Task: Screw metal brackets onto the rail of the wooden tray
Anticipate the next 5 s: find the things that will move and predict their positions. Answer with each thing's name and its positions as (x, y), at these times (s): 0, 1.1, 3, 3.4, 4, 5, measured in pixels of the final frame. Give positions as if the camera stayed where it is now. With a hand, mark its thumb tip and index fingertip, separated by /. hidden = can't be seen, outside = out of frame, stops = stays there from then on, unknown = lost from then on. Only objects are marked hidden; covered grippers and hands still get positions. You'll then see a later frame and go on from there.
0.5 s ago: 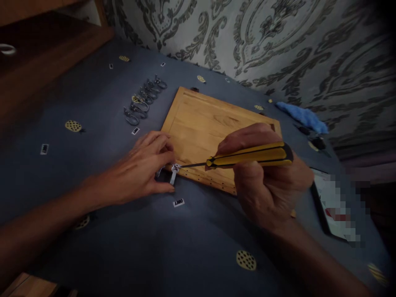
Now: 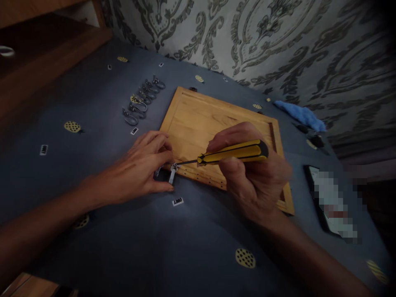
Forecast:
yellow and black screwdriver: (226, 155) (184, 127) (205, 135) (203, 142) (189, 142) (188, 133)
right hand: (218, 153)/(208, 154) (156, 137)/(188, 134) (183, 139)/(205, 144) (175, 145)/(204, 148) (168, 151)/(191, 159) (172, 145)/(191, 150)

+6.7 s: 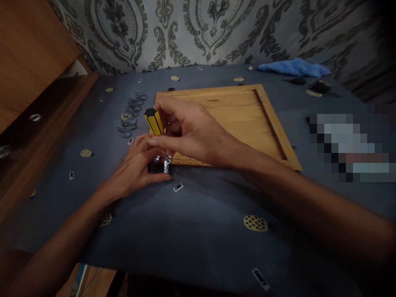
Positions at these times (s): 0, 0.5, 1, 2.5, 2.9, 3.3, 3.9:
yellow and black screwdriver: (158, 130) (156, 128) (161, 124) (162, 116) (161, 120) (159, 125) (149, 129)
right hand: (148, 140)/(160, 130) (143, 137)/(169, 138) (151, 134)/(165, 133) (149, 125)/(169, 127) (149, 128)/(162, 131) (148, 133)/(160, 135) (145, 139)/(156, 135)

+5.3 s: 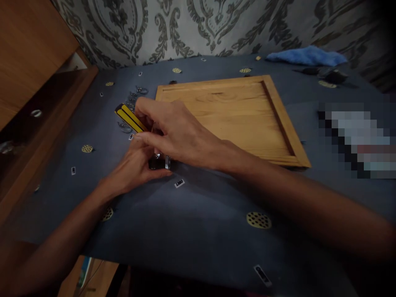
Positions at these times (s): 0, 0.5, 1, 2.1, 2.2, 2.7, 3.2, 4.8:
yellow and black screwdriver: (138, 126) (158, 113) (155, 117) (163, 112) (165, 109) (160, 117) (160, 125) hidden
right hand: (135, 135)/(150, 129) (149, 120)/(169, 115) (147, 126)/(166, 121) (147, 120)/(167, 117) (147, 119)/(167, 116) (147, 125)/(164, 122) (150, 137)/(159, 140) unknown

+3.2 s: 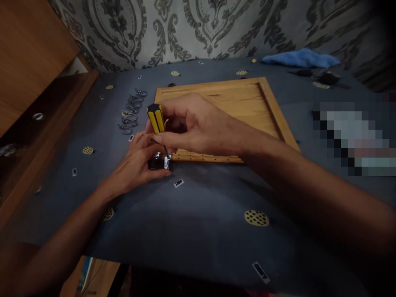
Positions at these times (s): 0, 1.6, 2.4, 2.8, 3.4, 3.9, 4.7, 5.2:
yellow and black screwdriver: (159, 126) hidden (150, 128) (153, 131) (158, 115) (159, 121) (153, 127) (144, 124)

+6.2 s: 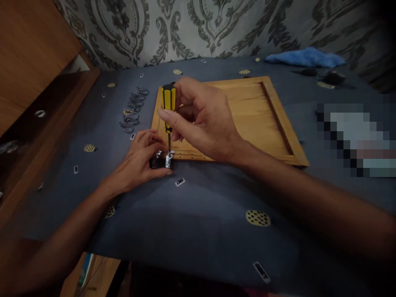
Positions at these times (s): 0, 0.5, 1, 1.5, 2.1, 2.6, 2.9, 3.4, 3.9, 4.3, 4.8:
yellow and black screwdriver: (169, 109) (166, 114) (161, 123) (158, 127) (158, 125) (164, 118) (164, 116) (162, 125) (162, 123) (160, 126) (164, 115)
right hand: (144, 115)/(175, 113) (153, 118)/(170, 117) (153, 127)/(165, 126) (145, 132)/(163, 122) (145, 133)/(168, 133) (147, 125)/(175, 124) (147, 124)/(173, 124) (151, 134)/(167, 133) (143, 131)/(171, 127) (155, 132)/(170, 134) (149, 122)/(175, 122)

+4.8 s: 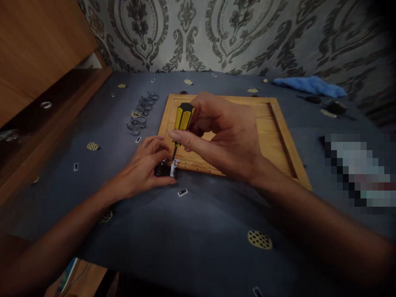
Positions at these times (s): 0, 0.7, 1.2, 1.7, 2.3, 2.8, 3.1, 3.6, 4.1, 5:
yellow and black screwdriver: (181, 126) (178, 131) (178, 132) (178, 137) (177, 133) (185, 119) (183, 126) (180, 128) (177, 134) (183, 126)
right hand: (164, 131)/(191, 135) (165, 134)/(188, 137) (167, 136)/(186, 138) (170, 138)/(186, 144) (170, 139)/(189, 137) (166, 126)/(192, 128) (168, 133)/(188, 133) (167, 135)/(183, 138) (171, 142)/(174, 137) (168, 136)/(189, 131)

